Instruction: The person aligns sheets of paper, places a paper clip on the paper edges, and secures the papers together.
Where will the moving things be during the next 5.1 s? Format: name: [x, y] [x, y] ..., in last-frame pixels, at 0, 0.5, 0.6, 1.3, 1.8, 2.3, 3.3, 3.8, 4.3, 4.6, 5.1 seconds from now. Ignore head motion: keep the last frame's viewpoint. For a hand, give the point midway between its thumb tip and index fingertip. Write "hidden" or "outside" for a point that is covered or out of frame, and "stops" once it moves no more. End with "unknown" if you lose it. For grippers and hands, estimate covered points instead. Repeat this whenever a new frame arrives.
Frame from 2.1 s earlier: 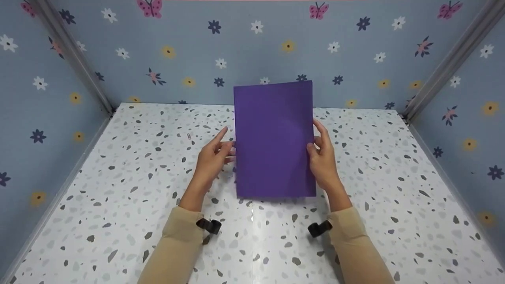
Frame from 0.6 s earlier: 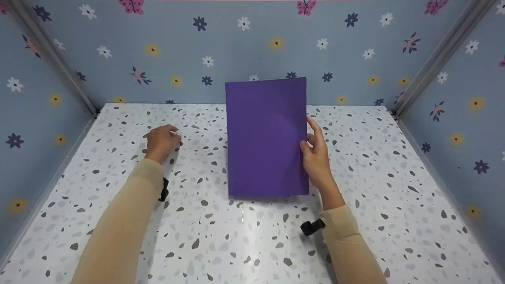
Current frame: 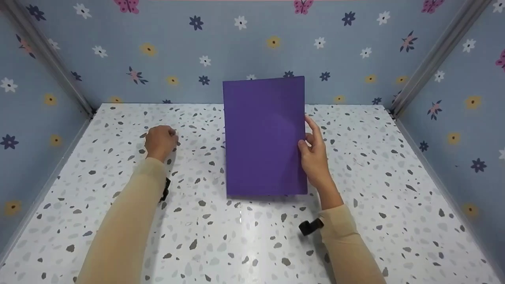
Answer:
small red paper clip: hidden hidden hidden hidden [182, 130] [203, 113] [212, 85] [215, 81] [218, 80] stops
left hand: [169, 132] [169, 132] [169, 133] [168, 133] [177, 122] [197, 104] [204, 75] [207, 72] [211, 72] stops

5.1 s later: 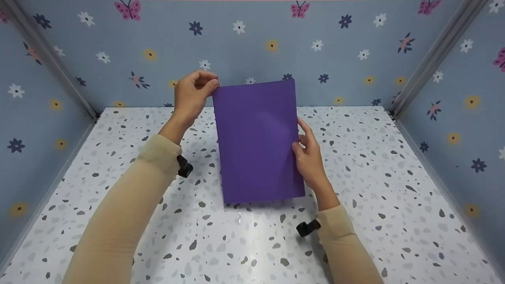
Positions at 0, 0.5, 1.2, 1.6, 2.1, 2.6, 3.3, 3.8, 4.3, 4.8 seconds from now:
small red paper clip: [219, 84] [219, 85] [219, 85] [219, 85] [219, 87] [219, 88] stops
left hand: [212, 77] [212, 80] [212, 81] [212, 83] [212, 84] [212, 85] stops

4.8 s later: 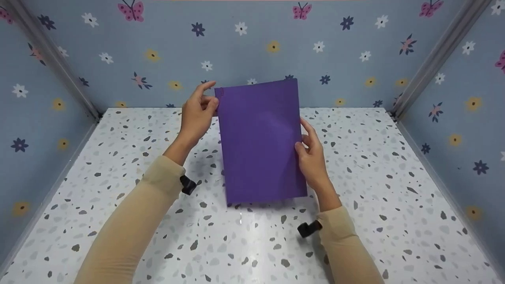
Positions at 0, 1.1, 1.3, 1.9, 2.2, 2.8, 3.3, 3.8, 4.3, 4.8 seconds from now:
small red paper clip: [222, 92] [222, 86] [222, 86] [221, 85] [222, 84] [225, 80] [232, 75] stops
left hand: [211, 88] [211, 106] [213, 110] [213, 118] [214, 119] [217, 121] [222, 124] stops

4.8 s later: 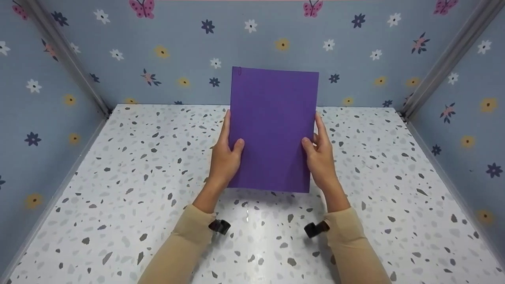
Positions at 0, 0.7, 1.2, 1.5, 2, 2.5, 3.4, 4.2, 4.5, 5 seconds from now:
stack of purple paper: [271, 132] [266, 128] [266, 127] [265, 129] [265, 131] [265, 135] [264, 144] [263, 154] [263, 158] [262, 163]
small red paper clip: [239, 72] [231, 70] [231, 71] [231, 71] [232, 74] [232, 81] [233, 95] [235, 108] [235, 114] [235, 121]
left hand: [229, 122] [224, 120] [225, 119] [224, 119] [224, 121] [223, 124] [224, 132] [226, 140] [226, 143] [225, 147]
right hand: [306, 122] [298, 125] [298, 125] [295, 126] [295, 127] [293, 130] [290, 136] [288, 142] [287, 146] [286, 150]

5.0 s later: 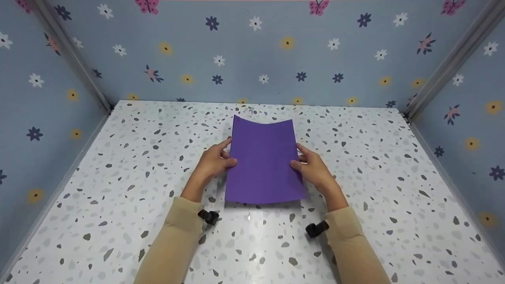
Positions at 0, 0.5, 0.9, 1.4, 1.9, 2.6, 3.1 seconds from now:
left hand: [227, 145] [228, 151] [226, 154] stops

